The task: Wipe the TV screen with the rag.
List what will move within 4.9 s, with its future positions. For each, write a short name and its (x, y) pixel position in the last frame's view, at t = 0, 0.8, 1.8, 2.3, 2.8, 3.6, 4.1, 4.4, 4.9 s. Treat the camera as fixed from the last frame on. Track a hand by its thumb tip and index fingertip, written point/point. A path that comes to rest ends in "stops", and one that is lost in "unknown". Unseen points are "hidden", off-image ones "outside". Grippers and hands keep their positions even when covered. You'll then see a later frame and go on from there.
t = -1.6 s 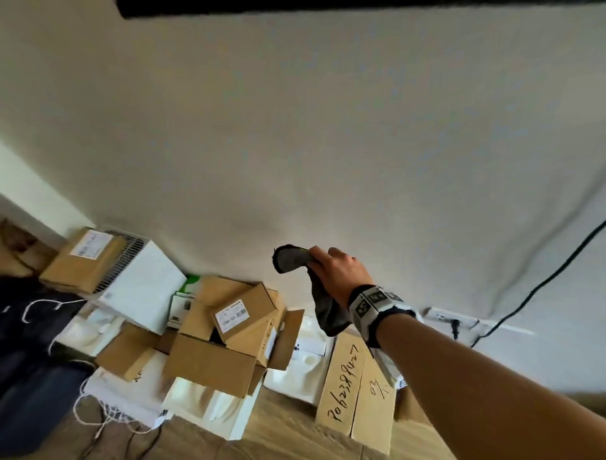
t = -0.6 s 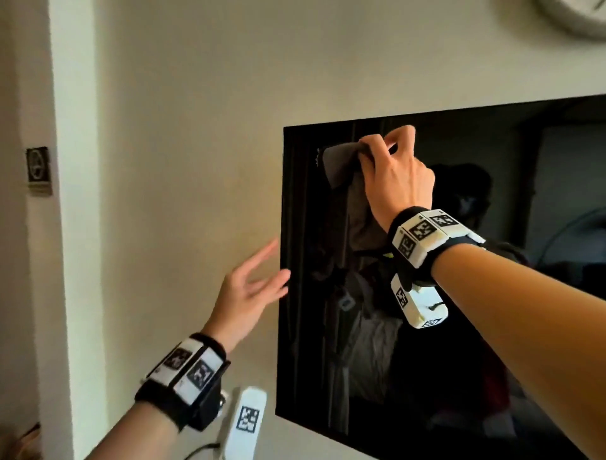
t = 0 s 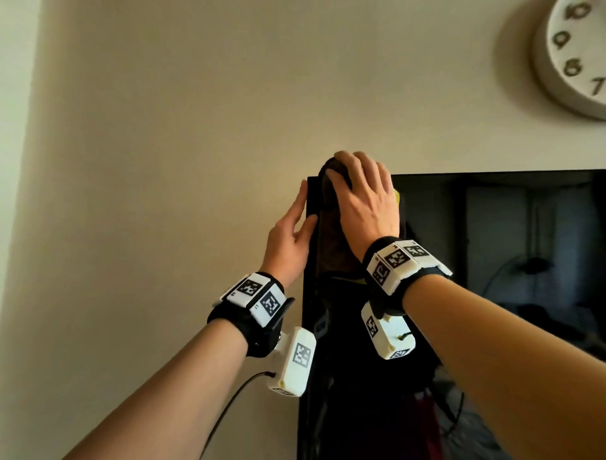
gray rag with yellow and black trim: (341, 223) (358, 245) (462, 239) (509, 243) (549, 244) outside outside outside outside
left hand: (312, 217)/(304, 183) (315, 222)/(304, 185) (397, 203)/(399, 171) (432, 215)/(438, 166) (484, 229)/(478, 169) (575, 226)/(556, 158) (581, 224)/(565, 167) (589, 230)/(579, 161) outside
right hand: (340, 195)/(334, 172) (355, 215)/(365, 181) (461, 203)/(474, 168) (502, 208)/(523, 170) (560, 203)/(581, 165) outside outside outside outside

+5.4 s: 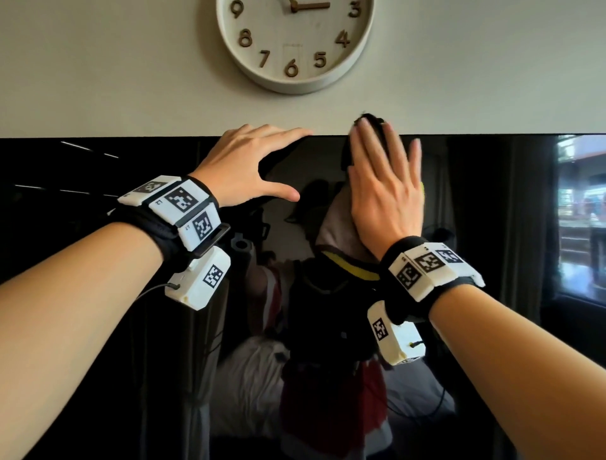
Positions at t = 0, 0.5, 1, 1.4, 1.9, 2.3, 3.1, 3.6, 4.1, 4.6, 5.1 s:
gray rag with yellow and black trim: (364, 201) (419, 199) (474, 201) (501, 205) (532, 210) (554, 213) (578, 231) (549, 265) (564, 273) (475, 272) (472, 267)
left hand: (298, 194)/(305, 131) (310, 194)/(321, 127) (369, 181)/(373, 128) (397, 184)/(386, 125) (500, 202)/(492, 131) (512, 198)/(492, 131) (498, 205)/(493, 144) (478, 274)/(485, 186) (466, 273)/(476, 180) (392, 283)/(403, 178) (366, 290)/(376, 189)
right hand: (369, 166)/(373, 130) (424, 162)/(434, 125) (461, 165)/(474, 128) (497, 171)/(513, 132) (534, 178)/(548, 138) (564, 176)/(582, 138) (598, 192)/outside (562, 234)/(580, 200) (591, 234)/outside (477, 240)/(496, 207) (487, 231)/(513, 202)

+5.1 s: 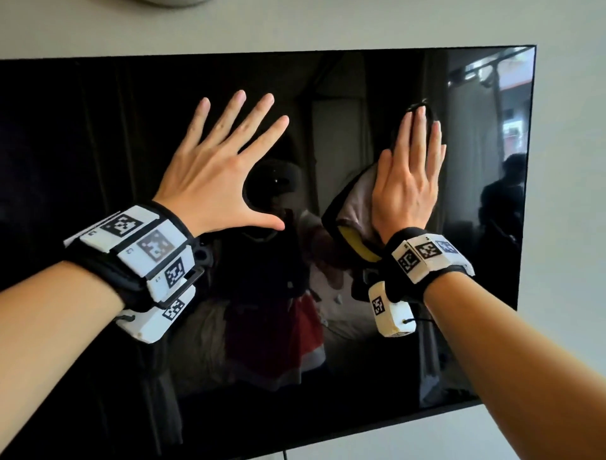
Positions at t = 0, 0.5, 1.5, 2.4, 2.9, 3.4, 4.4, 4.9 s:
gray rag with yellow and black trim: (379, 190) (290, 202) (205, 182) (69, 217) (66, 209) (13, 263) outside outside
left hand: (282, 225)/(279, 116) (239, 239)/(228, 131) (91, 265)/(68, 147) outside outside outside outside outside
right hand: (389, 153)/(410, 121) (293, 168)/(306, 131) (200, 134)/(214, 95) (47, 184)/(50, 139) (35, 175)/(51, 132) outside outside outside

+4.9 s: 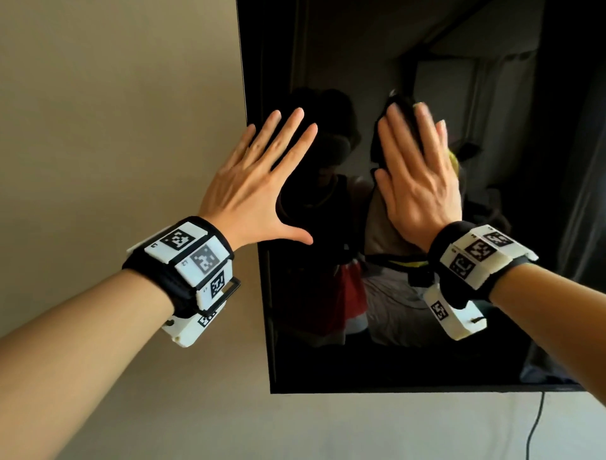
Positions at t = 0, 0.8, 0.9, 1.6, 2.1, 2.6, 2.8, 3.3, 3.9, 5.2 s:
gray rag with yellow and black trim: (403, 188) (338, 220) (334, 194) (322, 193) (316, 269) (322, 295) (323, 271) (319, 304) (400, 272) (482, 276)
left hand: (312, 239)/(306, 128) (254, 228)/(249, 194) (256, 242)/(252, 209) (258, 260)/(254, 221) (259, 283)/(256, 247) (261, 309)/(251, 275) (261, 313)/(254, 278) (281, 320)/(258, 289) (352, 336)/(311, 290) (418, 355)/(349, 285)
right hand: (374, 176)/(377, 134) (301, 197)/(284, 161) (298, 178)/(282, 139) (287, 182)/(277, 140) (281, 260)/(266, 226) (290, 271)/(275, 240) (297, 268)/(289, 235) (296, 291)/(285, 260) (376, 253)/(372, 224) (464, 257)/(473, 225)

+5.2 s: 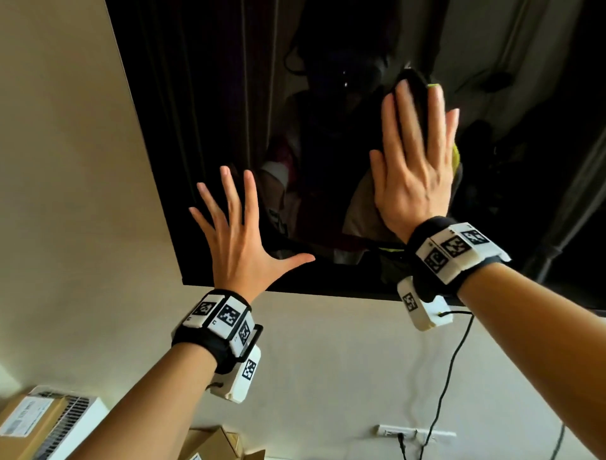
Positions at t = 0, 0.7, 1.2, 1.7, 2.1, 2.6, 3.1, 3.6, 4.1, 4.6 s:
gray rag with yellow and black trim: (398, 169) (509, 177) (573, 176) (595, 180) outside outside outside outside outside outside
left hand: (324, 254)/(255, 175) (384, 246)/(341, 140) (396, 249)/(351, 141) (498, 251)/(504, 128) (494, 253)/(502, 126) (507, 256)/(506, 128) (589, 260)/outside outside outside outside
right hand: (381, 144)/(394, 101) (512, 145)/(540, 105) (566, 144)/(603, 104) (596, 150)/outside outside outside outside outside outside outside

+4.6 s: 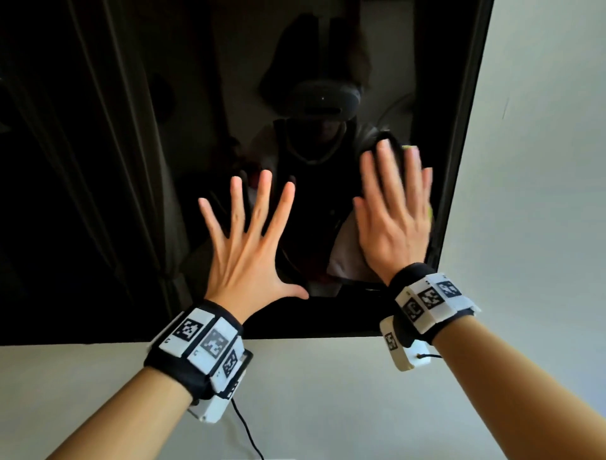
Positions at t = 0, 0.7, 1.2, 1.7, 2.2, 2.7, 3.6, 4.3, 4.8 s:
gray rag with yellow and black trim: (379, 212) (416, 202) (408, 220) (395, 301) (373, 293) (354, 280) (251, 296) (187, 296) (148, 290)
left hand: (308, 298)/(287, 186) (322, 292)/(296, 186) (323, 291)/(297, 186) (334, 321)/(325, 229) (309, 327)/(310, 248) (267, 326)/(277, 266) (205, 315)/(208, 249) (125, 323)/(123, 258) (71, 333)/(63, 264)
right hand: (371, 190)/(382, 155) (404, 179)/(416, 143) (403, 207)/(416, 175) (390, 276)/(402, 250) (376, 270)/(390, 245) (357, 261)/(379, 239) (257, 270)/(264, 244) (185, 277)/(186, 250) (141, 271)/(156, 246)

